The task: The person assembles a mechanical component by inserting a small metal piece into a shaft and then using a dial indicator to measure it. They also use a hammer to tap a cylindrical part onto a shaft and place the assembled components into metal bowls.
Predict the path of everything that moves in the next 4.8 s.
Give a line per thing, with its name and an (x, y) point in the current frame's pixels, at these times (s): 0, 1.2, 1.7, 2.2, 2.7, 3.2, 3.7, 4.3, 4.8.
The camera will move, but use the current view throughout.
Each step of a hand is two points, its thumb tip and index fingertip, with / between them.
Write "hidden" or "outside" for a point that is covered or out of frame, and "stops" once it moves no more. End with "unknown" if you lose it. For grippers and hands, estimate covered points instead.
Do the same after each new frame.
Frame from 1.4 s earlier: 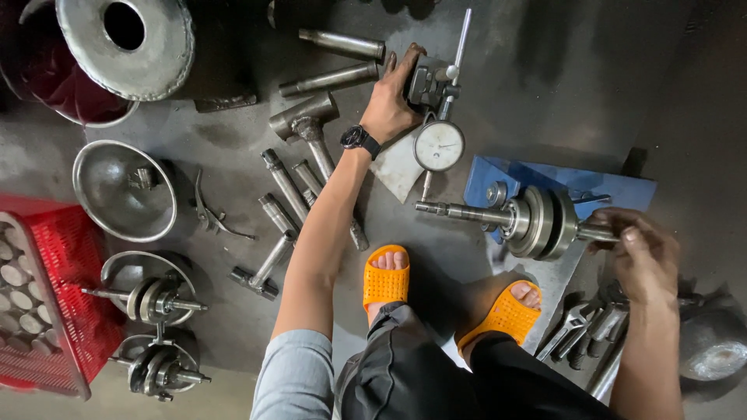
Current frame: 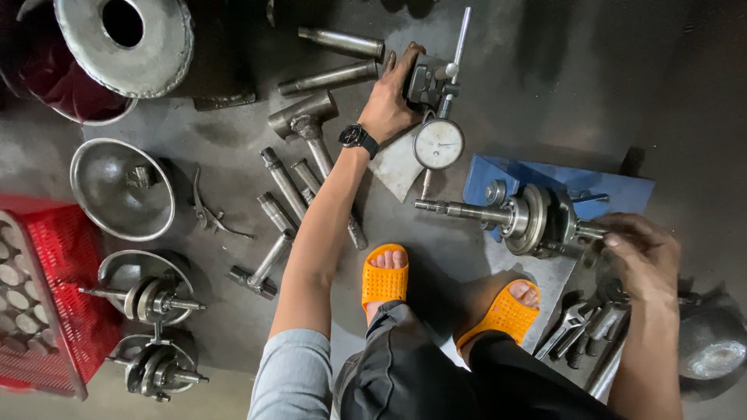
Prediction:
left hand: (420, 108)/(419, 45) (402, 219)/(405, 209) (419, 235)/(425, 228) stops
right hand: (607, 236)/(604, 223) (595, 238)/(598, 222) (622, 219)/(606, 220) (599, 232)/(596, 226) (599, 237)/(599, 226) (614, 235)/(599, 219) (596, 241)/(599, 221) (590, 245)/(600, 214) (595, 240)/(595, 222)

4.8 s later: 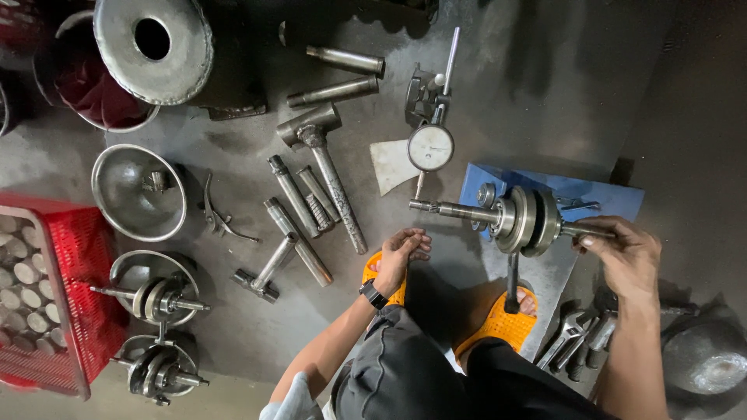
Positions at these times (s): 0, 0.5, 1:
left hand: (417, 237)/(424, 233) (418, 236)/(424, 232) (470, 223)/(471, 221)
right hand: (584, 242)/(584, 225) (583, 229)/(580, 236) (583, 227)/(578, 231)

